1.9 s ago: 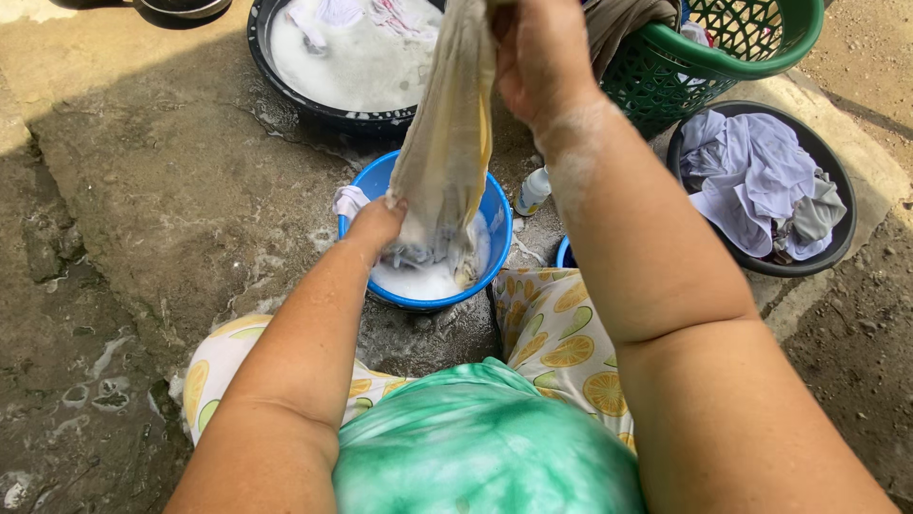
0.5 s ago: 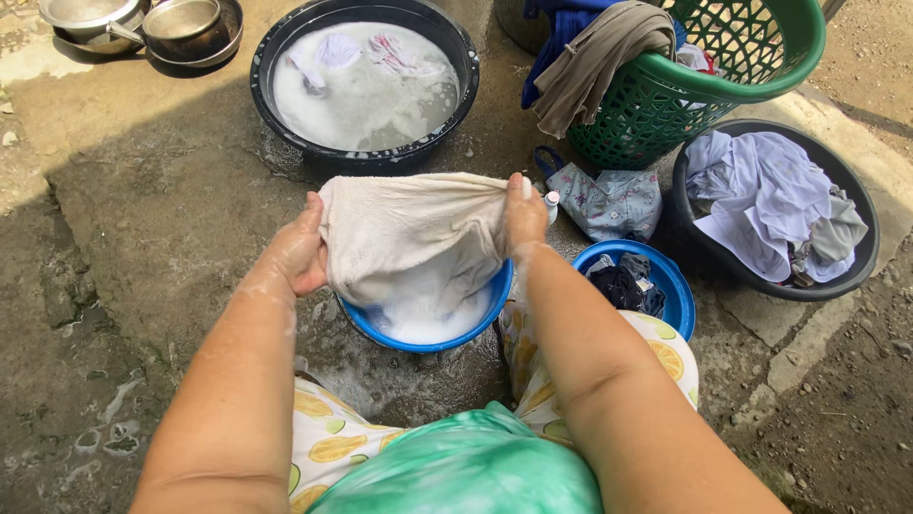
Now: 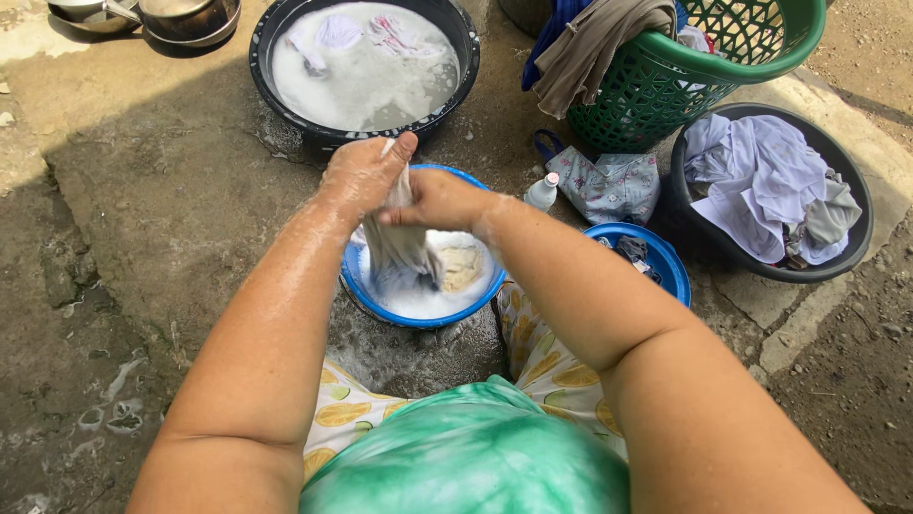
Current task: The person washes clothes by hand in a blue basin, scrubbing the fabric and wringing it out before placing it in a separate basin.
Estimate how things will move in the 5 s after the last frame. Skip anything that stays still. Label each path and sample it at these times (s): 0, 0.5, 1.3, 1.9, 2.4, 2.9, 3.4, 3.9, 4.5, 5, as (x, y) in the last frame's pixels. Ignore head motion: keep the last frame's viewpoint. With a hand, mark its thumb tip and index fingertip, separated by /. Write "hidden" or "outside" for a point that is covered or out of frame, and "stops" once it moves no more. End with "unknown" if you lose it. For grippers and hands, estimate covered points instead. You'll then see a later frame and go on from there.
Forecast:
cream printed shirt: (398, 228) (462, 159) (401, 213) (408, 198) (416, 154) (407, 235) (452, 178) (390, 215) (373, 242) (412, 225)
left hand: (408, 145)/(389, 169) (404, 223)/(409, 225) (390, 186)/(404, 195) (294, 148)/(306, 166) (197, 99)/(240, 104) (405, 148)/(402, 170) (390, 199)/(404, 204) (343, 152)/(366, 142) (373, 197)/(395, 212) (389, 125)/(396, 137)
right hand: (386, 215)/(389, 187) outside (391, 188)/(391, 196) (513, 123)/(507, 137) outside (401, 214)/(396, 186) (458, 98)/(464, 43) (391, 231)/(413, 200) (366, 235)/(372, 235) (397, 175)/(391, 172)

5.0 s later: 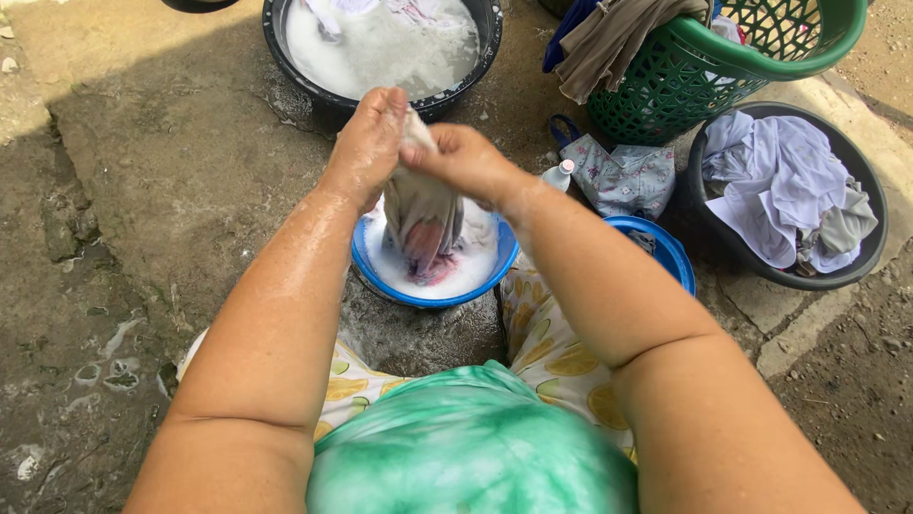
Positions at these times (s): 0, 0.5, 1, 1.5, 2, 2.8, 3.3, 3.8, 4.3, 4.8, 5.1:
cream printed shirt: (422, 207) (467, 118) (392, 185) (438, 239) (442, 219) (449, 227) (438, 219) (439, 208) (461, 224) (443, 227) (425, 208)
left hand: (408, 101)/(413, 114) (412, 185)/(413, 179) (342, 124)/(363, 109) (414, 187)/(434, 197) (411, 161)/(439, 180) (427, 171)/(447, 182) (410, 156)/(436, 163) (413, 173)/(441, 187) (457, 220)/(454, 211) (446, 212)/(447, 226) (386, 152)/(410, 161)

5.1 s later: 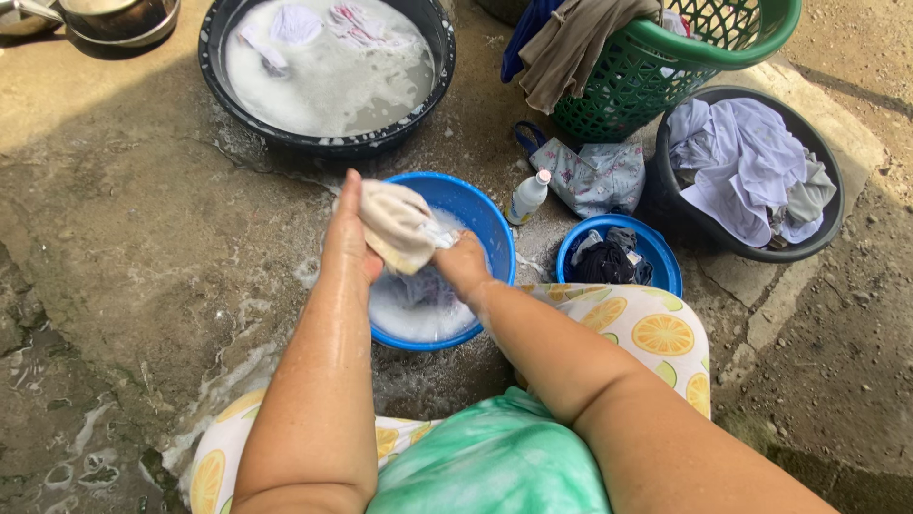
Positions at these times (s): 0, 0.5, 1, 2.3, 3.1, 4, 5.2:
cream printed shirt: (402, 231) (416, 255) (434, 261) (423, 267) (428, 265) (425, 242) (433, 227)
left hand: (356, 181)/(381, 186) (393, 221)/(409, 225) (407, 256)/(425, 232) (402, 197)/(409, 206) (403, 239)/(399, 215) (377, 194)/(382, 188) (426, 186)/(402, 148)
right hand: (412, 260)/(418, 242) (405, 235)/(418, 242) (449, 266)/(435, 241) (419, 231)/(416, 238) (439, 235)/(440, 224) (439, 200)/(428, 203) (409, 156)/(408, 156)

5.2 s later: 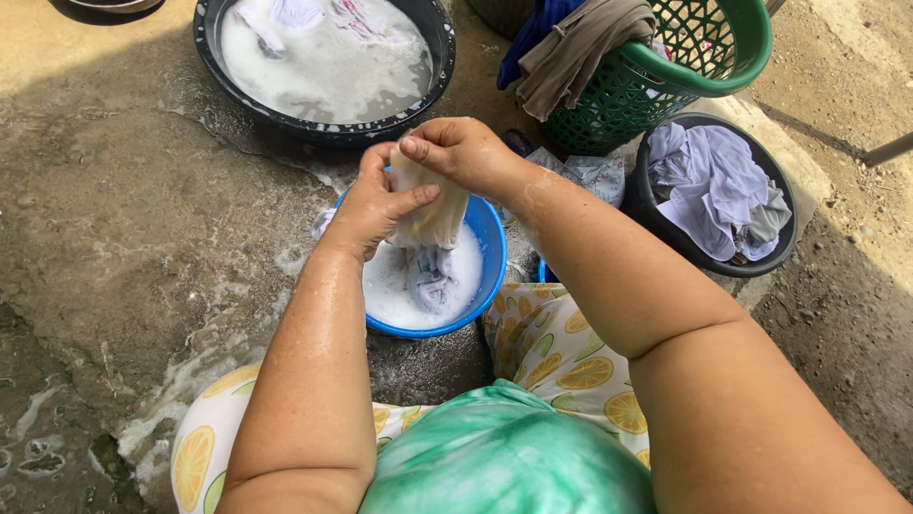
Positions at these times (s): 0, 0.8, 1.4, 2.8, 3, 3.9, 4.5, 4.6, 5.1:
cream printed shirt: (428, 221) (388, 200) (429, 220) (424, 238) (419, 211) (429, 247) (397, 248) (428, 249) (411, 245)
left hand: (427, 179)/(404, 140) (238, 126)/(244, 126) (412, 185)/(384, 156) (407, 189)/(411, 199) (348, 165)/(351, 172) (364, 180)/(446, 194) (374, 215)/(414, 211) (384, 213)/(419, 211) (382, 198)/(405, 198)
right hand: (410, 148)/(406, 149) (502, 139)/(494, 143) (441, 150)/(431, 153) (445, 176)/(455, 188) (510, 162)/(508, 177) (462, 259)/(448, 244) (388, 225)/(385, 218) (416, 180)/(404, 193) (435, 207)/(446, 206)

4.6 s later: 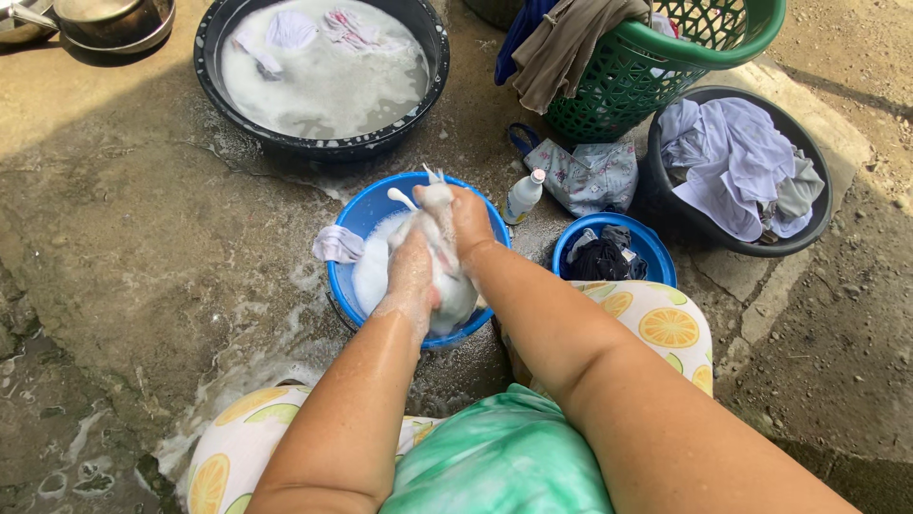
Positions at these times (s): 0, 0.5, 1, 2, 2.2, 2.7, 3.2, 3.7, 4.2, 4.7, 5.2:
cream printed shirt: (442, 257) (427, 254) (413, 234) (419, 247) (427, 248) (445, 247) (403, 271) (422, 275) (440, 252) (397, 265) (422, 282)
left hand: (397, 225)/(432, 219) (393, 210)/(416, 208) (374, 184)/(424, 187) (396, 193)/(423, 198) (394, 191)/(418, 196) (399, 189)/(461, 204) (413, 211)/(447, 215) (402, 206)/(428, 223) (386, 190)/(452, 204) (394, 218)/(422, 222) (404, 221)/(426, 229)
right hand: (423, 191)/(412, 204) (448, 213)/(459, 211) (432, 240)/(437, 219) (461, 247)/(444, 227) (446, 213)/(448, 219) (478, 256)/(480, 237) (406, 259)/(409, 259) (416, 242)/(424, 254) (474, 240)/(457, 209) (397, 270)/(402, 270) (414, 240)/(426, 256)

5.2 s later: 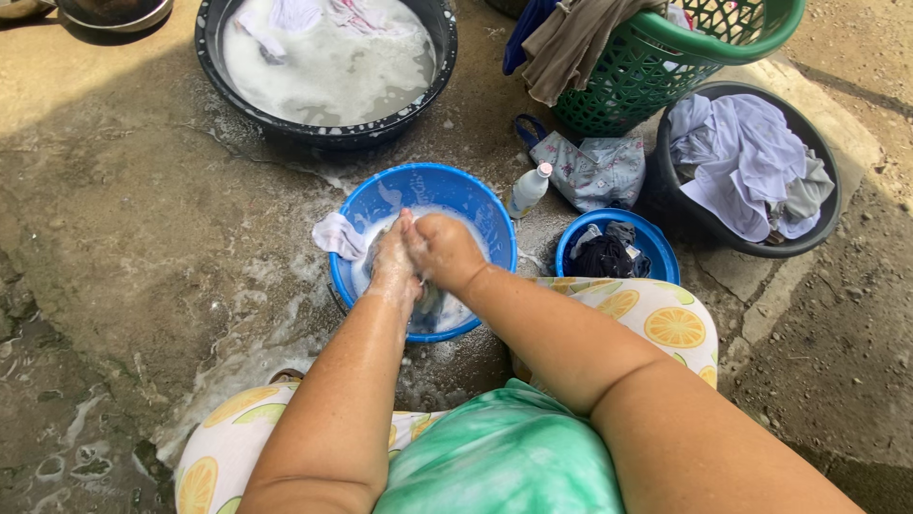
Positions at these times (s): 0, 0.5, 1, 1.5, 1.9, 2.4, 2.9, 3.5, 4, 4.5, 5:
cream printed shirt: (417, 271) (437, 239) (441, 232) (375, 256) (423, 261) (437, 231) (405, 194) (385, 247) (402, 257) (423, 180) (409, 230)
left hand: (399, 209)/(421, 217) (385, 186)/(443, 191) (439, 184)/(460, 201) (390, 215)/(404, 222) (405, 202)/(424, 204) (396, 183)/(446, 184) (455, 233)/(437, 234) (382, 199)/(410, 203) (371, 194)/(402, 201) (292, 130)/(400, 117) (398, 193)/(424, 204)
right hand: (408, 229)/(421, 245) (418, 200)/(434, 199) (468, 240)/(451, 224) (379, 275)/(387, 266) (417, 193)/(430, 212) (426, 164)/(427, 174) (457, 160)/(443, 135) (381, 249)/(389, 234) (396, 230)/(411, 239) (437, 247)/(445, 236) (418, 230)/(419, 224)

